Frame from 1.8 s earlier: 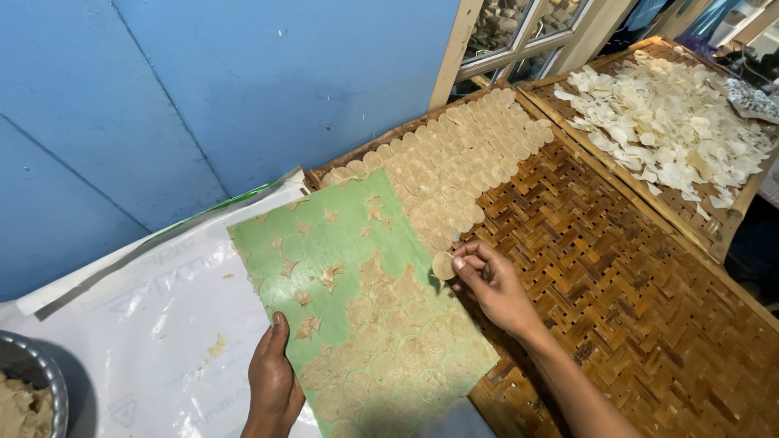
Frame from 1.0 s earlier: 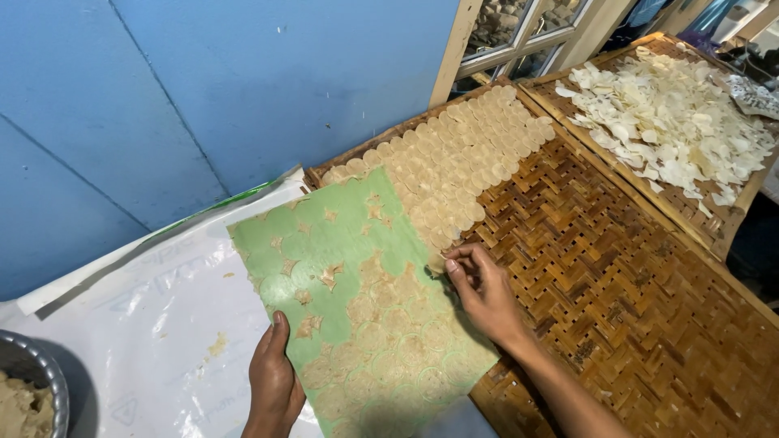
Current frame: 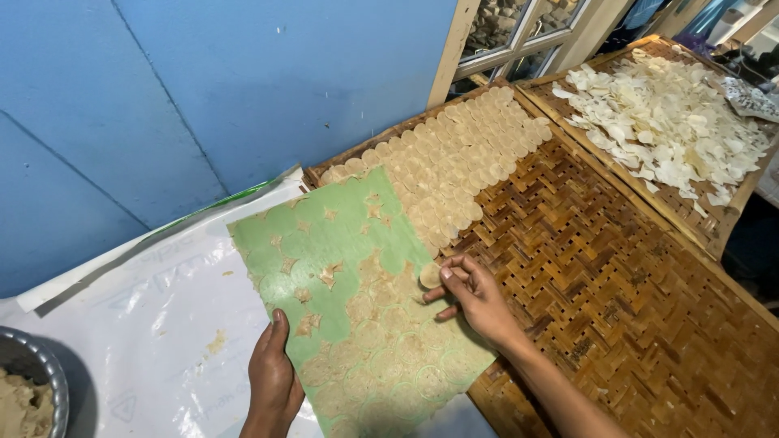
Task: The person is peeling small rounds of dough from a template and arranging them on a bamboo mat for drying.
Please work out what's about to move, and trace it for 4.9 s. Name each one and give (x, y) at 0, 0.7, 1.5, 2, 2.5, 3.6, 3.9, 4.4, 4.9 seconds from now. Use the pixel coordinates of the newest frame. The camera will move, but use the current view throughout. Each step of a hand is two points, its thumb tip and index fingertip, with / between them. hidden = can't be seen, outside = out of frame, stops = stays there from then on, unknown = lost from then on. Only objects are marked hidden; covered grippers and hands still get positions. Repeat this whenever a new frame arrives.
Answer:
small dough round: (431, 275) (434, 274) (406, 294) (401, 297) (401, 297) (395, 302) (390, 303) (388, 307) (396, 305)
left hand: (274, 316)/(304, 311) (276, 317)/(299, 306) (339, 329)/(343, 309) (381, 342)/(379, 336) (320, 317)/(313, 317) (318, 325)/(317, 321) (376, 348)/(378, 331) (376, 347)/(370, 347) (281, 330)/(275, 283)
right hand: (446, 272)/(435, 267) (450, 272)/(439, 269) (424, 291)/(413, 288) (417, 293)/(407, 290) (418, 293)/(407, 289) (411, 293)/(400, 290) (405, 293)/(394, 291) (401, 300)/(391, 299) (410, 303)/(401, 297)

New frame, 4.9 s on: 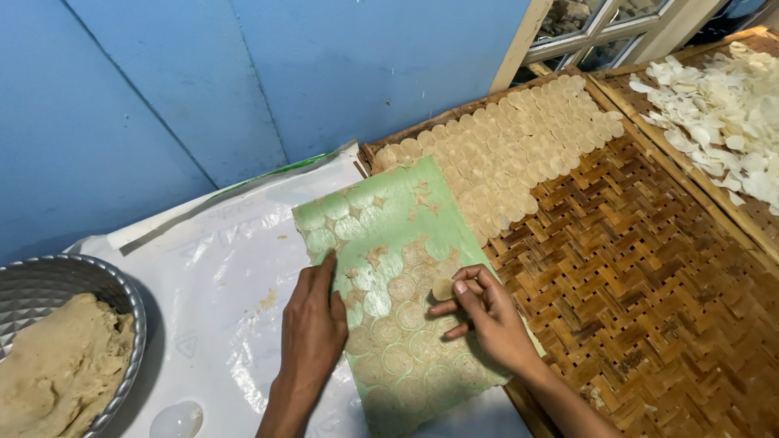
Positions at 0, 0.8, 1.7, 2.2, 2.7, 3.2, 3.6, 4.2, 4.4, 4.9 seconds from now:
green plastic dough template: (400, 292) (412, 292) (425, 296) (424, 291) (408, 274) (386, 283) (383, 287) (381, 287) (382, 286) (379, 281)
small dough round: (443, 290) (518, 241) (541, 193) hidden hidden hidden hidden hidden hidden hidden
small dough round: hidden hidden hidden hidden hidden hidden (467, 296) (490, 297) (514, 273) (542, 202)
left hand: (331, 299)/(329, 254) (322, 282)/(323, 288) (343, 295)/(324, 291) (327, 299)/(331, 290) (311, 276)/(350, 280) (300, 279)/(329, 277) (298, 281)/(325, 282) (299, 281)/(327, 286) (302, 278)/(327, 286) (298, 277)/(321, 288)
right hand: (458, 289)/(448, 283) (528, 243)/(526, 240) (550, 188)/(554, 184) (493, 264)/(492, 254) (493, 262)/(486, 245) (488, 290)/(481, 277) (474, 298)/(477, 296) (502, 298)/(494, 289) (522, 279)/(517, 274) (552, 203)/(553, 199)

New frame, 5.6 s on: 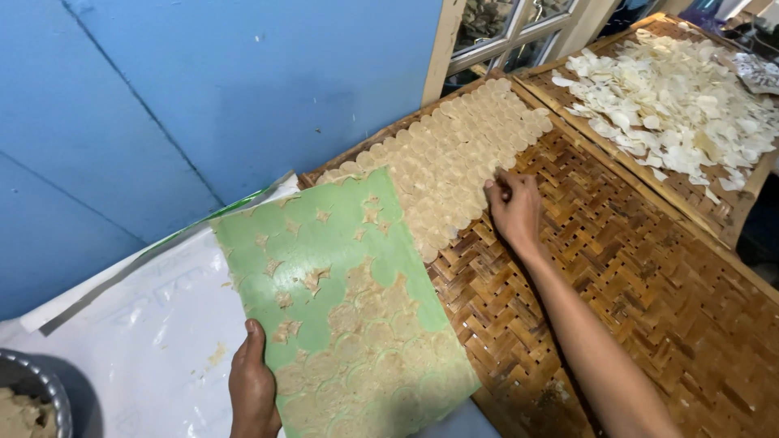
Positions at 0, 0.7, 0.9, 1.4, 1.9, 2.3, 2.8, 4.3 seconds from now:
small dough round: hidden (358, 281) (358, 281) (358, 281) (358, 281) (358, 281) (355, 287) (411, 260)
right hand: (490, 185)/(498, 173) (370, 272)/(364, 262) (380, 266)/(379, 263) (378, 293)/(381, 287) (394, 278)/(384, 268) (377, 281)/(367, 268) (363, 289)/(364, 287) (424, 272)/(418, 271)

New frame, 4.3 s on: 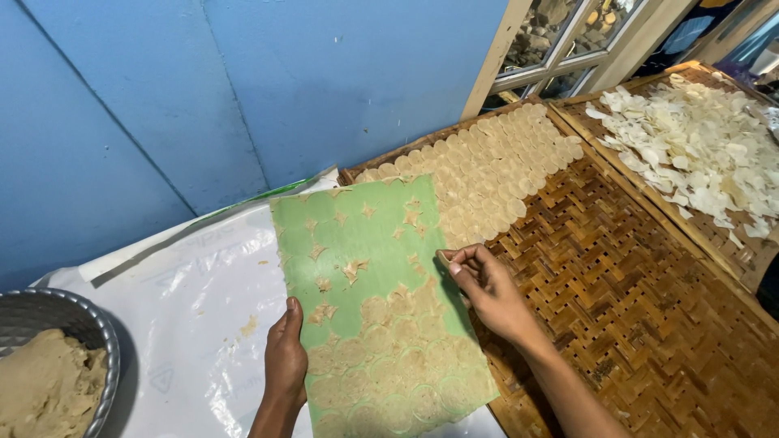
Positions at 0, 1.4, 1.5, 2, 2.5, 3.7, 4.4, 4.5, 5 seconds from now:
green plastic dough template: (379, 309) (377, 304) (380, 306) (381, 305) (379, 307) (385, 319) (372, 301) (372, 294) (398, 278)
small dough round: (444, 259) (538, 194) (535, 199) hidden hidden hidden hidden hidden hidden
small dough round: (400, 299) (400, 299) (400, 299) (400, 299) (400, 299) (413, 308) (518, 250) (524, 234) (543, 191)
left hand: (290, 302)/(319, 300) (291, 299)/(314, 306) (293, 299)/(319, 305) (298, 301)/(325, 302) (297, 302)/(328, 301) (302, 303)/(331, 302) (291, 296)/(305, 303) (292, 289)/(308, 293) (324, 270)/(341, 277)
right hand: (456, 273)/(450, 271) (538, 198)/(543, 186) (535, 202)/(542, 193) (411, 302)/(410, 288) (425, 268)/(423, 256) (426, 304)/(423, 308) (529, 248)/(527, 245) (538, 232)/(534, 227) (552, 190)/(552, 189)

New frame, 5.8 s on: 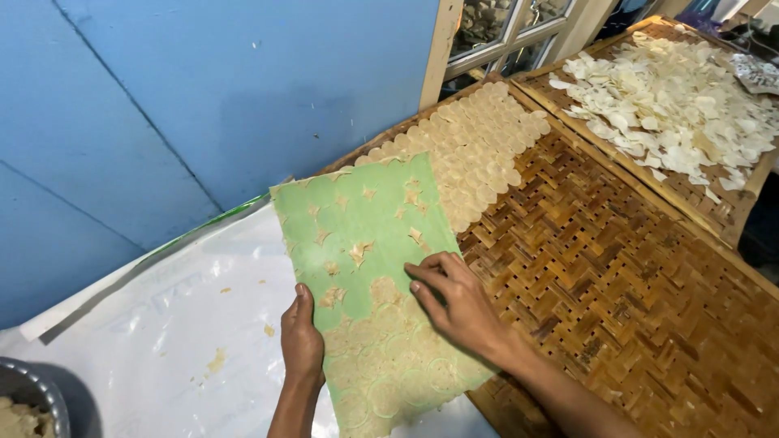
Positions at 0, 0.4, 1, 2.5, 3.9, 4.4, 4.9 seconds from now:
small dough round: (383, 290) (383, 290) (383, 290) (425, 289) (516, 179) (518, 165) hidden
right hand: (416, 284)/(406, 269) (392, 304)/(395, 279) (411, 281)/(405, 271) (437, 290)/(435, 288) (527, 177)/(527, 174) (527, 164)/(526, 155) (461, 253)/(457, 249)

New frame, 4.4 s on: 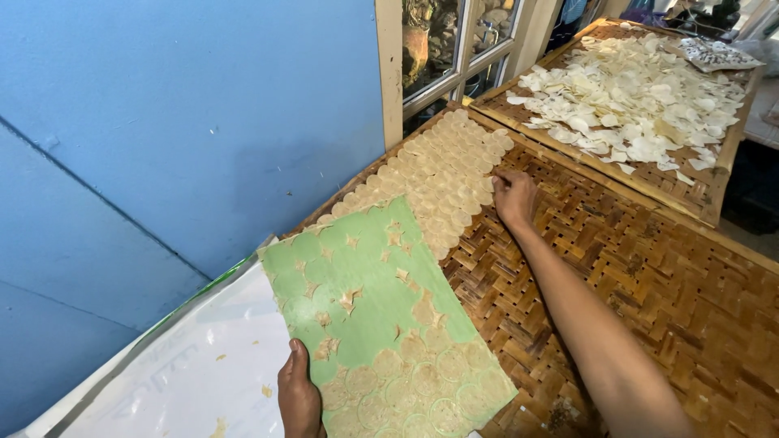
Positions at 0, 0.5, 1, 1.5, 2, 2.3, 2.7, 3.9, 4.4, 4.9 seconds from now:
small dough round: (424, 313) (424, 313) (424, 313) (424, 313) (424, 313) (424, 313) (426, 320) (493, 197) (496, 172) (495, 175)
right hand: (497, 184)/(494, 175) (442, 285)/(438, 281) (437, 302)/(434, 299) (440, 329)/(439, 316) (452, 306)/(448, 298) (430, 317)/(430, 309) (431, 316)/(437, 320) (500, 195)/(501, 191) (498, 169)/(498, 167) (499, 179)/(495, 177)

